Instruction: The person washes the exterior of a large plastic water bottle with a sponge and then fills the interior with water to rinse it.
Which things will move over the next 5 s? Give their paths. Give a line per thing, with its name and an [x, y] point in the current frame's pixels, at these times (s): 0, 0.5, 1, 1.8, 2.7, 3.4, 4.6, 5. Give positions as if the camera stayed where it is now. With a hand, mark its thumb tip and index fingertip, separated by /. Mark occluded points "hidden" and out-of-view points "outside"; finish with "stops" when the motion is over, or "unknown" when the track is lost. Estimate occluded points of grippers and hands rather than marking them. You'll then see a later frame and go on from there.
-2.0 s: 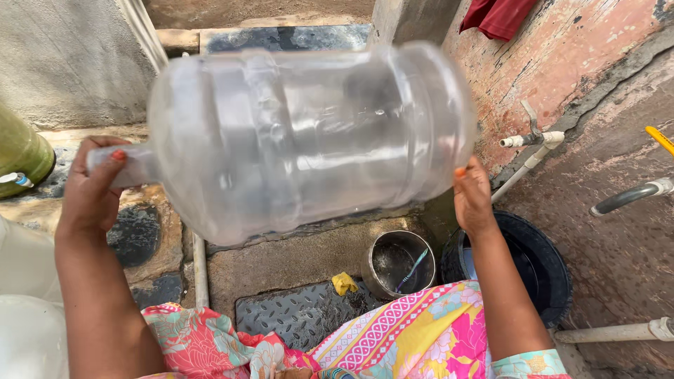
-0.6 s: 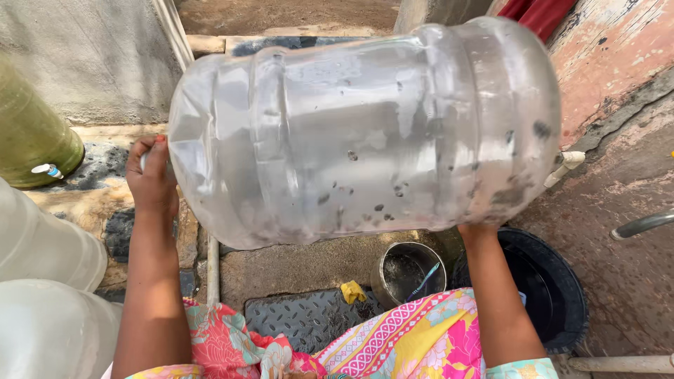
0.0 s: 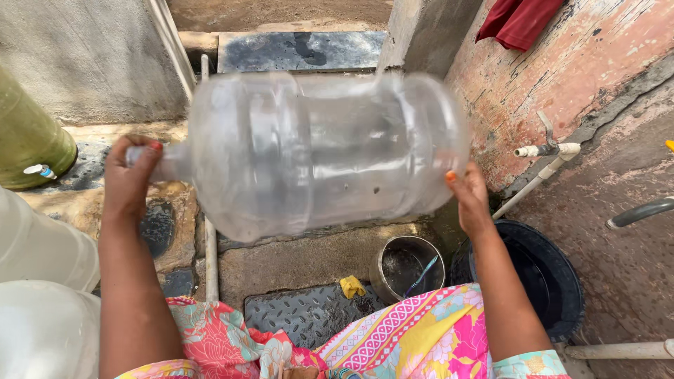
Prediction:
large clear plastic water bottle: [321, 153] [341, 132] [330, 156] [285, 165] [315, 210] [303, 122] [304, 221] [312, 116]
left hand: [161, 146]/[155, 147] [165, 140]/[161, 144] [171, 151]/[167, 149] [125, 136]/[101, 111] [333, 187]/[310, 126] [142, 157]/[157, 133] [227, 177]/[195, 182] [160, 165]/[150, 111]
right hand: [453, 173]/[449, 157] [503, 169]/[481, 149] [458, 175]/[462, 158] [426, 176]/[391, 199] [294, 190]/[307, 154] [484, 150]/[463, 148] [430, 200]/[418, 223] [503, 161]/[485, 148]

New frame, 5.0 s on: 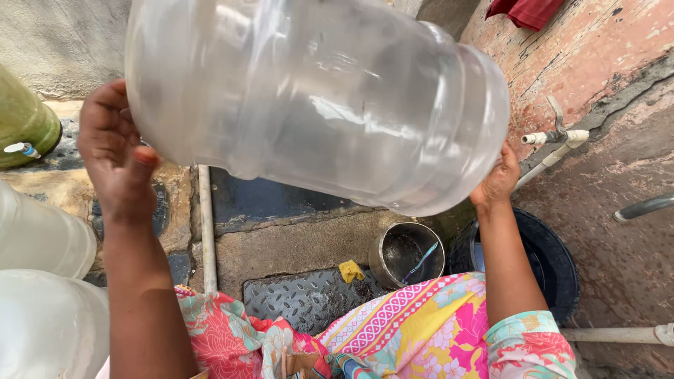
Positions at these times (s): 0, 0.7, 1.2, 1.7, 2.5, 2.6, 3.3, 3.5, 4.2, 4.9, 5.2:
large clear plastic water bottle: [311, 95] [313, 185] [317, 106] [319, 166] [320, 211] [316, 178] [319, 194] [319, 211] [329, 131] [326, 116] [320, 187]
left hand: [149, 147]/[134, 86] [227, 156]/[201, 163] [218, 172]/[155, 88] [219, 156]/[200, 144] [241, 169]/[213, 182] [225, 162]/[201, 155] [235, 168]/[202, 175] [236, 173]/[202, 187] [217, 152]/[203, 140] [203, 175]/[171, 110] [224, 159]/[209, 170]
right hand: [503, 144]/[485, 130] [444, 168]/[430, 186] [492, 131]/[472, 122] [456, 158]/[441, 172] [436, 177]/[429, 203] [450, 161]/[434, 179] [446, 166]/[434, 196] [443, 172]/[436, 201] [473, 147]/[459, 151] [518, 135]/[499, 122] [452, 158]/[448, 170]

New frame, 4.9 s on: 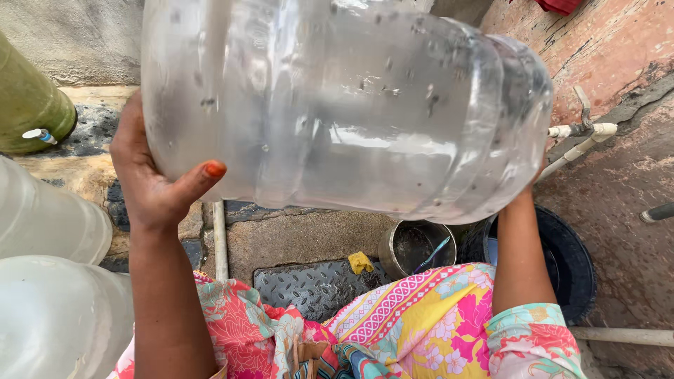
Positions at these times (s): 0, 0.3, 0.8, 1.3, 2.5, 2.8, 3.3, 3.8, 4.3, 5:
large clear plastic water bottle: [339, 105] [331, 180] [354, 105] [341, 203] [338, 144] [367, 119] [348, 206] [386, 110] [347, 196] [339, 169]
left hand: [212, 164]/[180, 96] [234, 149]/[219, 160] [167, 153]/[166, 98] [256, 164]/[227, 178] [230, 157]/[212, 131] [240, 215]/[210, 131] [259, 169]/[230, 184] [278, 197]/[219, 109] [260, 166]/[232, 174] [253, 162]/[223, 154]
right hand: [540, 130]/[519, 116] [467, 153]/[462, 165] [567, 124]/[525, 113] [467, 170]/[457, 202] [492, 146]/[472, 159] [572, 128]/[527, 113] [472, 165]/[462, 198] [587, 134]/[531, 122] [479, 162]/[467, 193] [484, 157]/[463, 177]

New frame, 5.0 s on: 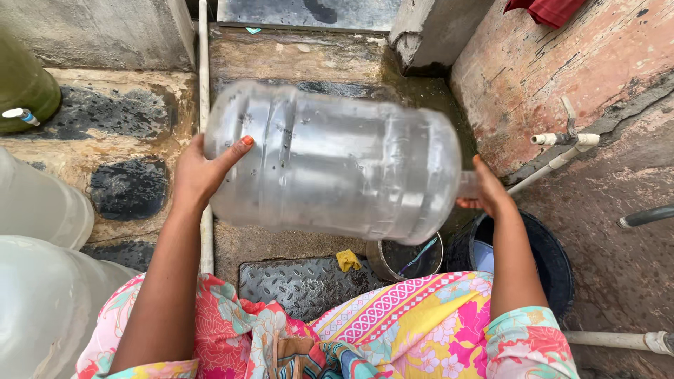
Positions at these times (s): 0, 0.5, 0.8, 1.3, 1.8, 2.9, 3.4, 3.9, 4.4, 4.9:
large clear plastic water bottle: [335, 163] [348, 90] [343, 118] [325, 118] [327, 132] [451, 153] [474, 186] [556, 172] [530, 178] [464, 149]
left hand: [249, 150]/[217, 141] [194, 132]/[172, 83] [235, 135]/[202, 105] [204, 131]/[192, 104] [232, 128]/[201, 112] unknown
right hand: [477, 159]/[456, 178] [545, 139]/[532, 128] [513, 139]/[493, 141] [488, 135]/[476, 142] [475, 147]/[457, 155] [477, 147]/[466, 145] [483, 152]/[472, 145] [471, 193]/[460, 182] [491, 213]/[480, 199] [455, 217]/[444, 210]

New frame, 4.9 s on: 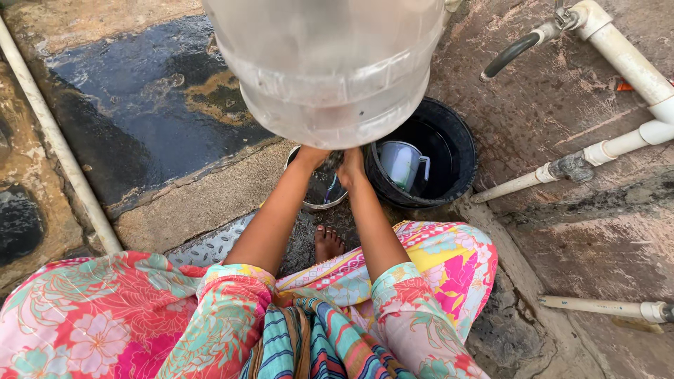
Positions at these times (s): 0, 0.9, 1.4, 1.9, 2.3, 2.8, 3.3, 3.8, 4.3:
large clear plastic water bottle: [329, 61] outside [352, 21] [335, 43] [251, 57] [157, 121] [187, 120] [174, 116] [174, 116]
pale blue plastic mug: [400, 165] [400, 165] [400, 165] [400, 165] [400, 165] [400, 165] [400, 165] [337, 107] [327, 132]
left hand: [347, 135]/[343, 119] [328, 93]/[323, 76] [344, 102]/[340, 87] [350, 95]/[346, 80] [345, 86]/[344, 72] [141, 57]/[201, 47] [139, 72]/[212, 66] [123, 65]/[209, 65] [143, 73]/[192, 75]
right hand: [348, 134]/[338, 132] [322, 90]/[311, 82] [332, 95]/[320, 90] [341, 105]/[330, 101] [347, 118]/[338, 113] [328, 145]/[326, 134] [381, 150]/[401, 128] [376, 160]/[396, 155] [406, 135]/[426, 134]

